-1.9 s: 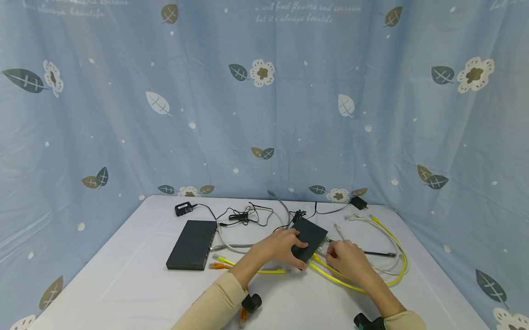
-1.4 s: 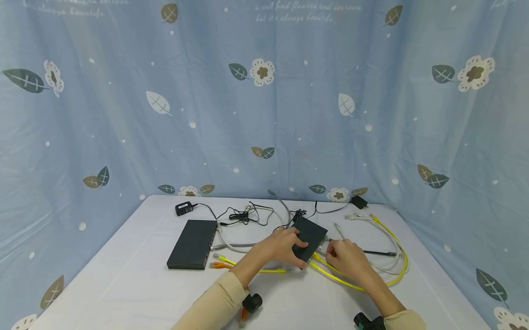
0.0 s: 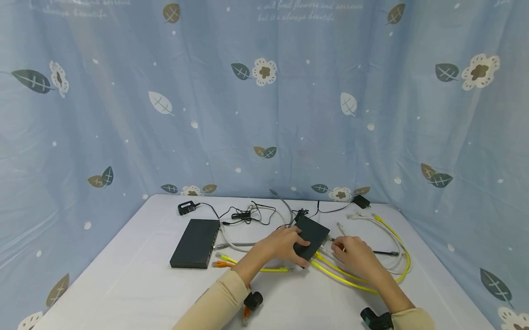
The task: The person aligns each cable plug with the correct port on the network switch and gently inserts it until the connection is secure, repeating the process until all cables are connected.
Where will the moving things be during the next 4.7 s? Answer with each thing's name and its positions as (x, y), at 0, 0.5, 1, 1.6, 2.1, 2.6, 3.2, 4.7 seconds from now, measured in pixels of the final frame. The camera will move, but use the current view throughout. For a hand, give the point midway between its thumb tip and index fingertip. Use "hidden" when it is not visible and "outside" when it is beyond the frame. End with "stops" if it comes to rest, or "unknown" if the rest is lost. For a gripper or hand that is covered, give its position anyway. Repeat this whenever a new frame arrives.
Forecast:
right hand: (332, 253) (347, 240) (349, 247) (351, 249) (352, 247) (352, 248) (347, 242) (345, 246)

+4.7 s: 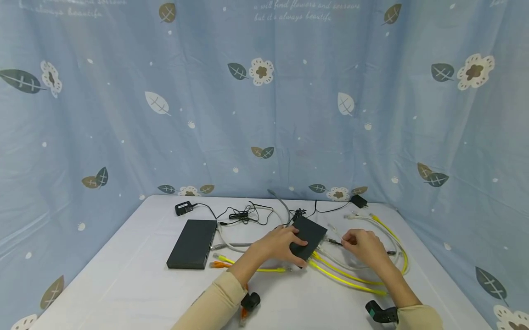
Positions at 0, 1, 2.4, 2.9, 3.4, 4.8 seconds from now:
right hand: (342, 246) (342, 254) (338, 257) (335, 256) (333, 257) (331, 253)

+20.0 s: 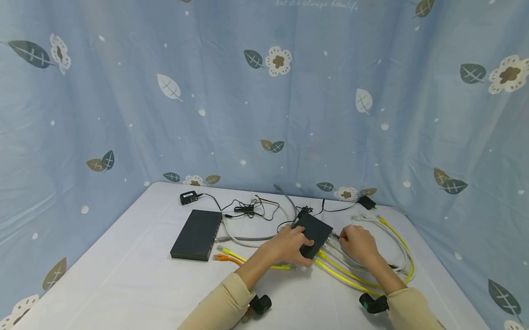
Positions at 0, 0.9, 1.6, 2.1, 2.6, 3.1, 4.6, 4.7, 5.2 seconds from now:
short black ethernet cable: (365, 253) (365, 252) (364, 252) (365, 252) (364, 250) (367, 248) (373, 248) (374, 248) (381, 250)
left hand: (312, 256) (313, 256) (313, 256) (313, 257) (315, 257) (316, 261) (314, 249) (312, 246) (281, 232)
right hand: (341, 243) (341, 242) (341, 242) (341, 242) (342, 241) (344, 239) (350, 239) (349, 238) (335, 232)

